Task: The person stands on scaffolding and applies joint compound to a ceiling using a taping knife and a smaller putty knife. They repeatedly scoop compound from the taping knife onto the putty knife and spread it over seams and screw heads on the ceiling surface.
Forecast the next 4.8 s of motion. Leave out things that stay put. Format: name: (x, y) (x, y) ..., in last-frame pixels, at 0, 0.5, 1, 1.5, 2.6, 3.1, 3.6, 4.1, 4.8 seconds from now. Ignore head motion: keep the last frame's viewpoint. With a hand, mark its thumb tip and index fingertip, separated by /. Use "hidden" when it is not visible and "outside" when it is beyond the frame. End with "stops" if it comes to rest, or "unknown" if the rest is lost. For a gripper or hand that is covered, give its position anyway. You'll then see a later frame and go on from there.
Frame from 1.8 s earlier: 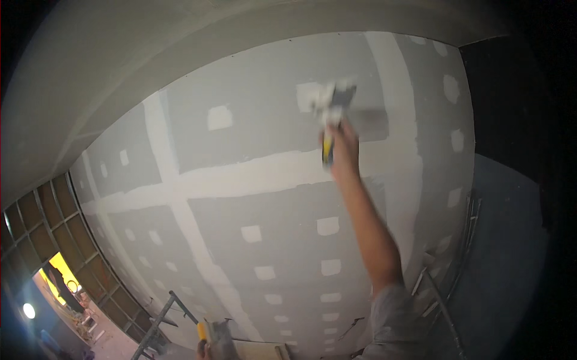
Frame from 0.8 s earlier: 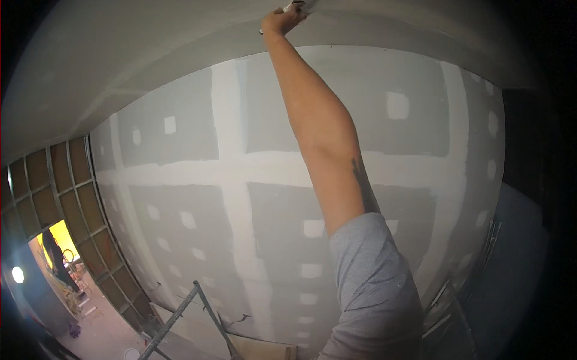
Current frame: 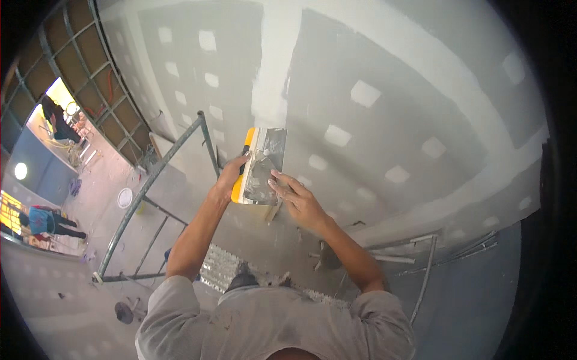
small putty knife with black and yellow handle: (273, 182) (319, 201) (324, 226) (464, 151) hidden (236, 65) (299, 145) (476, 76) hidden
wide taping knife with yellow grip: (257, 166) (272, 191) (300, 167) (267, 194) (151, 177) (214, 59) (249, 35) (246, 91) (132, 168)
left hand: (247, 154)/(260, 155) (264, 178)/(268, 176) (288, 164)/(278, 145) (255, 191)/(248, 176) (147, 176)/(151, 170) (201, 49)/(221, 47) (233, 28)/(236, 17) (238, 82)/(236, 68) (126, 180)/(124, 173)
right hand: (287, 192)/(271, 180) (327, 217)/(320, 205) (334, 239)/(325, 232) (464, 162)/(461, 148) unknown

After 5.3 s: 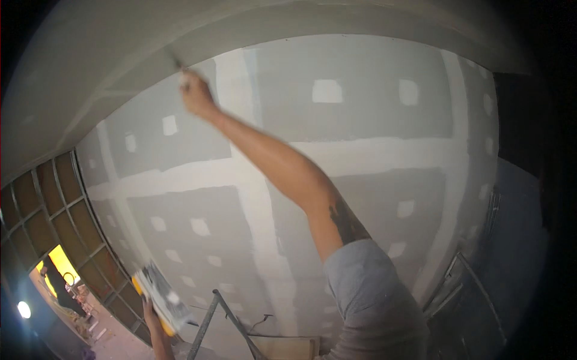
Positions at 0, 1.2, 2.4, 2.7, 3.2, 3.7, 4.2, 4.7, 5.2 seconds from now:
small putty knife with black and yellow handle: (181, 68) (308, 229) outside (269, 1) (161, 211) (277, 303) (393, 332) (407, 289) (372, 42)
wide taping knife with yellow grip: (162, 299) (237, 191) hidden hidden (165, 282) (216, 306) (320, 301) (364, 303) (250, 335)
left hand: (150, 298)/(152, 291) (227, 193)/(219, 180) (179, 345)/(173, 341) (169, 343)/(166, 340) (154, 284)/(163, 279) (202, 302)/(214, 298) (306, 299)/(302, 293) (355, 304)/(346, 295) (242, 331)/(239, 323)
right hand: (186, 87)/(186, 70) (328, 236)/(314, 229) outside (259, 6)/outside (173, 220)/(161, 207) (291, 315)/(275, 306) (399, 339)/(394, 333) (417, 296)/(410, 291) (370, 50)/(376, 43)

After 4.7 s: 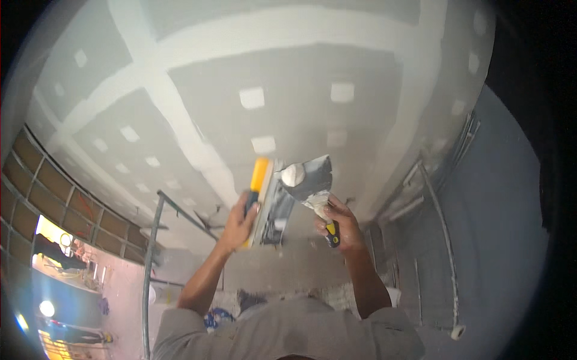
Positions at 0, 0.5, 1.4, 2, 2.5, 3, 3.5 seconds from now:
small putty knife with black and yellow handle: (314, 194) outside hidden hidden hidden (99, 208) (160, 205)
wide taping knife with yellow grip: (268, 203) (180, 238) hidden hidden hidden (105, 201) (92, 194)
left hand: (253, 205)/(248, 192) (171, 235)/(170, 228) (124, 263)/(125, 259) (125, 261)/(125, 257) (125, 272)/(124, 268) (97, 205)/(104, 197) (86, 200)/(85, 193)
right hand: (326, 207)/(318, 198) outside unknown

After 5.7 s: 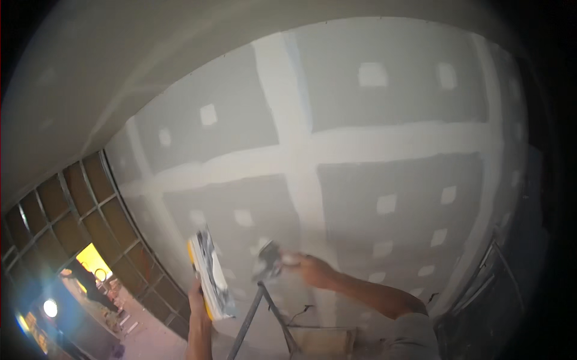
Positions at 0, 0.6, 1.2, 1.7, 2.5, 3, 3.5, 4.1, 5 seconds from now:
small putty knife with black and yellow handle: (278, 262) (293, 236) outside (233, 13) outside (157, 152) (273, 301) (280, 293) outside
wide taping knife with yellow grip: (210, 274) (240, 226) (182, 313) (171, 314) (183, 313) (190, 313) (237, 298) (232, 254) (216, 317)
left hand: (201, 276)/(210, 270) (227, 243)/(218, 228) (171, 322)/(173, 312) (167, 327)/(162, 318) (183, 347)/(179, 342) (180, 317)/(186, 310) (218, 297)/(223, 287) (220, 258)/(218, 247) (214, 326)/(211, 320)
right hand: (303, 268)/(277, 262) (310, 250)/(296, 240) outside (226, 21)/(237, 6) outside (176, 166)/(165, 155) (294, 310)/(270, 306) (288, 301)/(282, 296) outside

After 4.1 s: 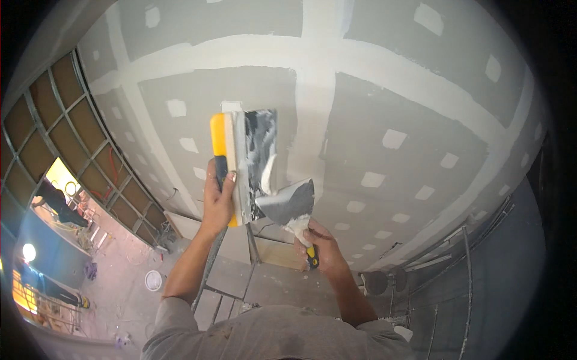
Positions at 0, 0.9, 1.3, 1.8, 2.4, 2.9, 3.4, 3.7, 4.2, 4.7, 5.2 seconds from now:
small putty knife with black and yellow handle: (296, 220) hidden outside (282, 235) (416, 297) (416, 303) (446, 294) (428, 269) (447, 261) (448, 252) (427, 268)
wide taping knife with yellow grip: (244, 166) (200, 236) (199, 233) (256, 204) (380, 247) (414, 257) (412, 277) (426, 295) (454, 280) (451, 267) (474, 277)
left hand: (229, 172)/(224, 156) (199, 248)/(194, 239) (188, 239)/(188, 231) (246, 198)/(262, 198) (376, 237)/(380, 237) (410, 253)/(410, 248) (413, 275)/(412, 277) (426, 286)/(424, 289) (454, 275)/(450, 275) (452, 265)/(450, 264) (428, 277)/(427, 271)

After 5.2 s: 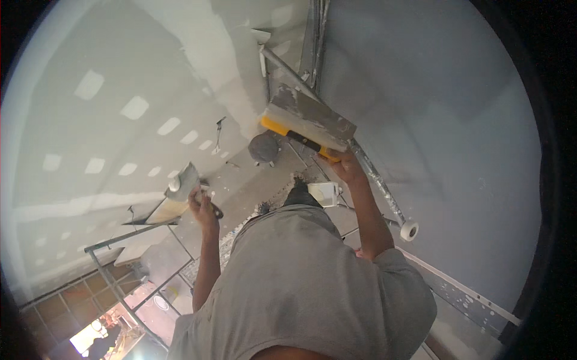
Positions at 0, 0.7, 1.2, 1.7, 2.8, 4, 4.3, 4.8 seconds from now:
small putty knife with black and yellow handle: (191, 189) (220, 199) (218, 215) (200, 202) hidden (81, 109) (139, 27) (226, 14)
wide taping knife with yellow grip: (307, 123) (322, 141) (295, 138) (314, 29) hidden hidden (223, 27) (257, 44)
left hand: (206, 194)/(200, 188) (232, 207)/(199, 206) (229, 223)/(214, 217) (222, 214)/(221, 210) (204, 229)/(198, 231) (97, 130)/(63, 124) (152, 49)/(125, 32) (215, 62)/(228, 13)
right hand: (329, 149)/(327, 137) (334, 135)/(330, 129) (305, 138)/(299, 133) (317, 34)/(319, 25) unknown

